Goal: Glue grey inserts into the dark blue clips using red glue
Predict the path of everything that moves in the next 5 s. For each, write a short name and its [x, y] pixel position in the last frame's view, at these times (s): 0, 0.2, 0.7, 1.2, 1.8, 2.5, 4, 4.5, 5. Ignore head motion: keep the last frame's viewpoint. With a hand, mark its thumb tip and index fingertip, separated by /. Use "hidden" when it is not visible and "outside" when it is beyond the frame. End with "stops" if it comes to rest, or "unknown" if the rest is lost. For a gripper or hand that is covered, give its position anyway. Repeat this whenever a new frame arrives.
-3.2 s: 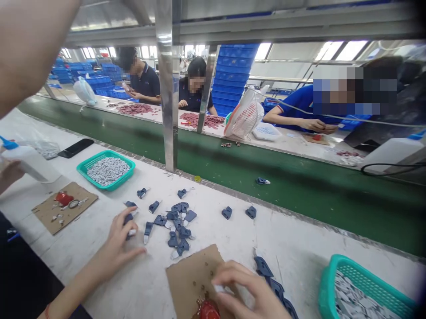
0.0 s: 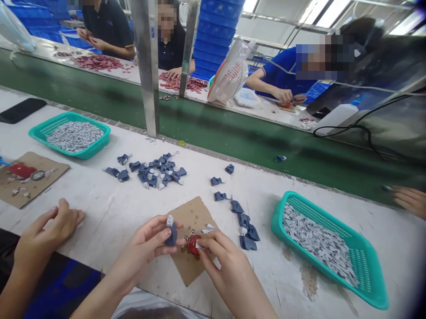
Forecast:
dark blue clip: [171, 232] [171, 234] [175, 239] [187, 246] [191, 251] [193, 249] [123, 205] hidden hidden
small grey insert: [198, 245] [199, 242] [198, 242] [201, 247] [197, 255] hidden hidden hidden hidden
left hand: [172, 225]/[173, 220] [170, 224]/[171, 220] [176, 240]/[181, 230] [190, 248]/[185, 246] [195, 254]/[192, 249] [199, 250]/[197, 245] [123, 208]/[121, 199] unknown
right hand: [204, 247]/[195, 248] [203, 246]/[196, 253] [202, 244]/[195, 252] [202, 246]/[201, 245] [199, 256]/[195, 256] [201, 236]/[193, 225] unknown

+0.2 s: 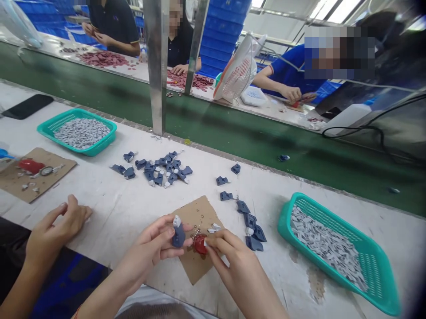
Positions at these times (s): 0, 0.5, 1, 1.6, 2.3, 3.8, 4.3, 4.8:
dark blue clip: [178, 233] [183, 239] [195, 246] [199, 251] [202, 250] [130, 203] hidden hidden
small grey insert: [206, 242] [205, 242] [210, 247] [205, 256] hidden hidden hidden hidden
left hand: [177, 223]/[178, 219] [184, 239]/[188, 230] [198, 248]/[192, 245] [204, 255]/[200, 249] [208, 250]/[205, 246] [130, 206]/[127, 197] unknown
right hand: [209, 246]/[202, 252] [208, 244]/[201, 252] [211, 247]/[209, 245] [208, 256]/[203, 257] [211, 237]/[200, 225] unknown

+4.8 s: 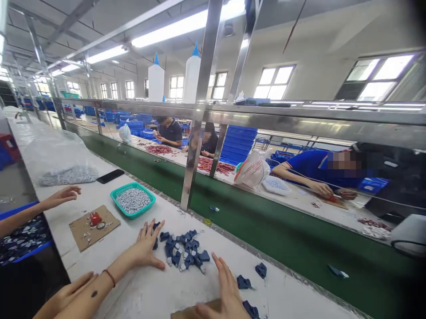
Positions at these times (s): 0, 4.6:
left hand: [165, 269]/[163, 222] outside
right hand: [193, 298]/[207, 252] outside

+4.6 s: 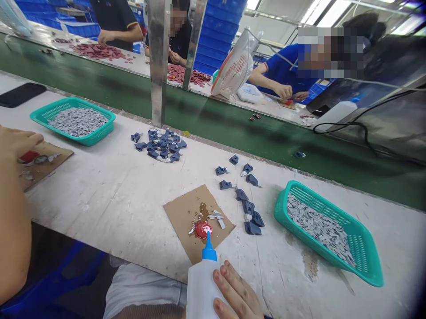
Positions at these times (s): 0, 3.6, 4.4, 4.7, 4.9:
dark blue clip: hidden [259, 126] [234, 130] [230, 147] [215, 152]
left hand: [127, 272]/[157, 252] [263, 115]/[266, 109] [237, 133]/[234, 134] [237, 143]/[229, 148] [228, 158]/[221, 158]
right hand: [221, 306]/[211, 303] [267, 211]/[258, 199] [306, 214]/[299, 219] [310, 216]/[308, 224] [318, 215]/[311, 220]

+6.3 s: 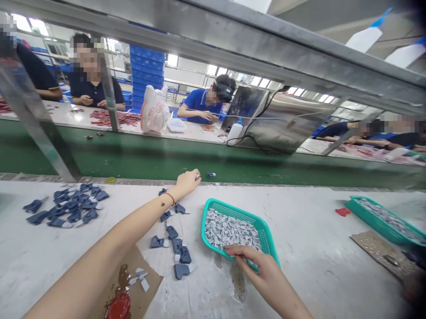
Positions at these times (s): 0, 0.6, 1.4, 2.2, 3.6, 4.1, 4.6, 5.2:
dark blue clip: [211, 175] [206, 186] [99, 267] outside outside outside hidden hidden
small grey insert: [226, 251] [232, 277] [209, 294] [207, 286] [112, 300] [101, 300] outside hidden
left hand: [200, 178]/[198, 177] [202, 191]/[200, 188] [130, 243]/[141, 225] outside/[87, 301] outside outside/[79, 312] outside/[82, 311] outside
right hand: [236, 253]/[226, 254] [233, 281]/[228, 266] [213, 303]/[208, 293] [210, 291]/[211, 287] [118, 300]/[110, 309] [96, 303]/[104, 302] outside outside

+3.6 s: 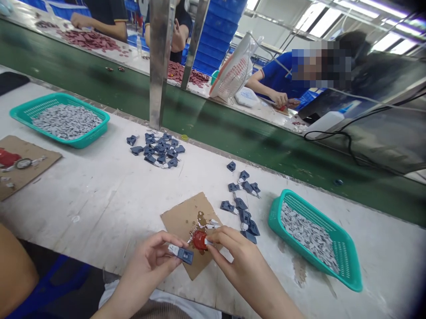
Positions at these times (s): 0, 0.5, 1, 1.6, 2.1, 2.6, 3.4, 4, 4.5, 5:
dark blue clip: [182, 253] [201, 247] [220, 250] [227, 262] [224, 257] [214, 258] [205, 142] hidden hidden hidden
small grey insert: [206, 241] [223, 242] [230, 252] hidden hidden hidden hidden hidden hidden hidden
dark blue clip: hidden hidden hidden hidden hidden hidden [312, 160] [312, 160] [298, 157] [310, 160]
small grey insert: hidden hidden hidden hidden hidden hidden [293, 234] [297, 290] [297, 286] [288, 282]
left hand: [182, 255]/[182, 247] [202, 250]/[199, 241] [223, 251]/[215, 244] [228, 262]/[221, 252] [232, 260]/[223, 252] [230, 268]/[214, 236] [205, 147]/[204, 143] [229, 140]/[229, 139] [274, 159]/[276, 152] [267, 155]/[264, 153]
right hand: [212, 243]/[206, 247] [224, 243]/[222, 243] [232, 253]/[228, 255] [236, 262]/[232, 256] [230, 241]/[216, 233] [222, 246]/[214, 229] [298, 235]/[290, 235] [311, 296]/[299, 293] [309, 287]/[291, 280] [293, 287]/[283, 282]

